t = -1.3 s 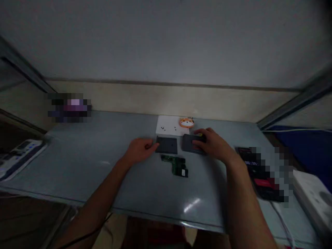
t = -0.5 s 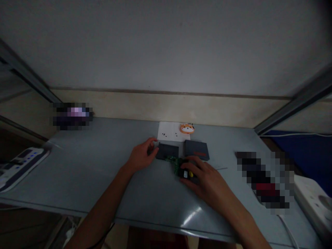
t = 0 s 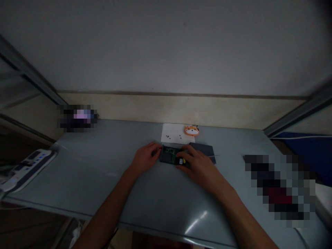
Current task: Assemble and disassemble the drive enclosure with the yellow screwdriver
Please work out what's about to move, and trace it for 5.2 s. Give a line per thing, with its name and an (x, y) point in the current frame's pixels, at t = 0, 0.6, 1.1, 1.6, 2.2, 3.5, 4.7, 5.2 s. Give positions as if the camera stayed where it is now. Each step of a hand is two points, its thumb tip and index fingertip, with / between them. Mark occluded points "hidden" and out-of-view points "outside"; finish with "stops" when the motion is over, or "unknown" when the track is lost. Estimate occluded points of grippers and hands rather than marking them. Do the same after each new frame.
yellow and black screwdriver: (194, 159) (194, 158) (193, 160) (201, 156) (228, 137) (204, 137) (202, 146) (202, 148)
left hand: (159, 150)/(162, 150) (160, 150)/(163, 146) (159, 151)/(162, 148) (160, 151)/(162, 149) (159, 151)/(161, 145) (178, 167)/(181, 153) (174, 155)/(176, 150) (177, 158)/(177, 155)
right hand: (179, 165)/(176, 156) (178, 163)/(176, 155) (179, 166)/(176, 156) (186, 154)/(184, 153) (239, 122)/(227, 120) (210, 126)/(202, 135) (207, 132)/(201, 145) (204, 133)/(199, 146)

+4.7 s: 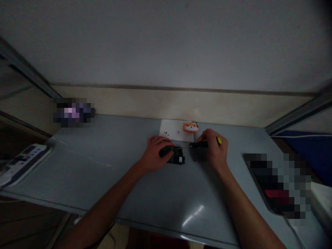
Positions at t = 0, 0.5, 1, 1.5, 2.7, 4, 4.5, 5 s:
yellow and black screwdriver: (201, 144) (201, 146) (201, 146) (202, 147) (201, 146) (198, 137) (200, 139) (194, 141)
left hand: (172, 152)/(174, 146) (175, 155)/(175, 152) (174, 153)/(174, 152) (173, 152)/(175, 152) (173, 150)/(175, 150) (174, 148)/(176, 147) (176, 165)/(179, 142) (177, 163)/(180, 146)
right hand: (207, 129)/(200, 142) (204, 130)/(198, 144) (205, 131)/(198, 144) (206, 130)/(199, 144) (207, 131)/(199, 143) (204, 131)/(204, 124) (202, 133)/(203, 127) (191, 137)/(191, 131)

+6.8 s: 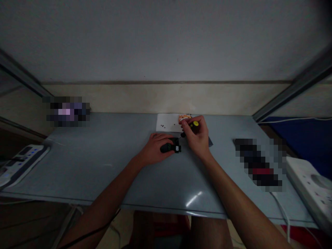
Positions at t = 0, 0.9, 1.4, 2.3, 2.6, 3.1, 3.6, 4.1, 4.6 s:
right hand: (182, 122)/(188, 124) (192, 117)/(186, 123) (192, 117)/(188, 122) (194, 116)/(190, 122) (199, 113)/(189, 120) (196, 115)/(188, 120) (184, 125)/(183, 131) (187, 122)/(181, 127) (191, 119)/(183, 121)

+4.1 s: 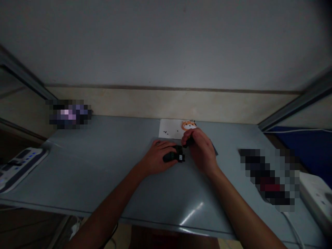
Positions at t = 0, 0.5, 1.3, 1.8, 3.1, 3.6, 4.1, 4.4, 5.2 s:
right hand: (194, 133)/(187, 137) (198, 130)/(189, 130) (192, 134)/(189, 138) (194, 131)/(188, 129) (205, 124)/(197, 128) (201, 131)/(200, 136) (204, 126)/(189, 128) (191, 136)/(192, 139) (204, 129)/(191, 134)

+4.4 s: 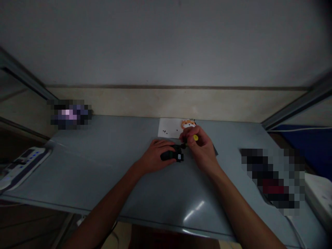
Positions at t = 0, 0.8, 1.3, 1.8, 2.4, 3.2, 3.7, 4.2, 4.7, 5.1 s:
right hand: (188, 136)/(190, 139) (202, 128)/(189, 134) (205, 127)/(194, 126) (185, 136)/(192, 141) (196, 132)/(193, 137) (190, 134)/(194, 137) (195, 132)/(188, 132) (199, 127)/(199, 130) (197, 128)/(195, 131) (199, 128)/(189, 131)

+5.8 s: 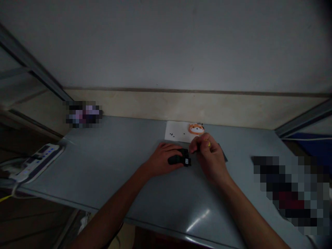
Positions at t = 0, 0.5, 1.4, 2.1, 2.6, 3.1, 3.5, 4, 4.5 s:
yellow and black screwdriver: (200, 147) (198, 145) (202, 145) (207, 132) (203, 134) (205, 136) (200, 140) (202, 139) (203, 140)
left hand: (183, 166)/(183, 158) (183, 166)/(183, 159) (183, 165)/(183, 158) (181, 162)/(186, 157) (180, 158)/(186, 152) (174, 148)/(178, 143) (175, 148)/(174, 147) stops
right hand: (203, 140)/(198, 145) (205, 137)/(198, 137) (208, 136)/(201, 141) (214, 128)/(209, 129) (207, 130)/(203, 130) (212, 130)/(205, 131) (207, 134)/(201, 136) (210, 132)/(203, 136) (210, 132)/(203, 136)

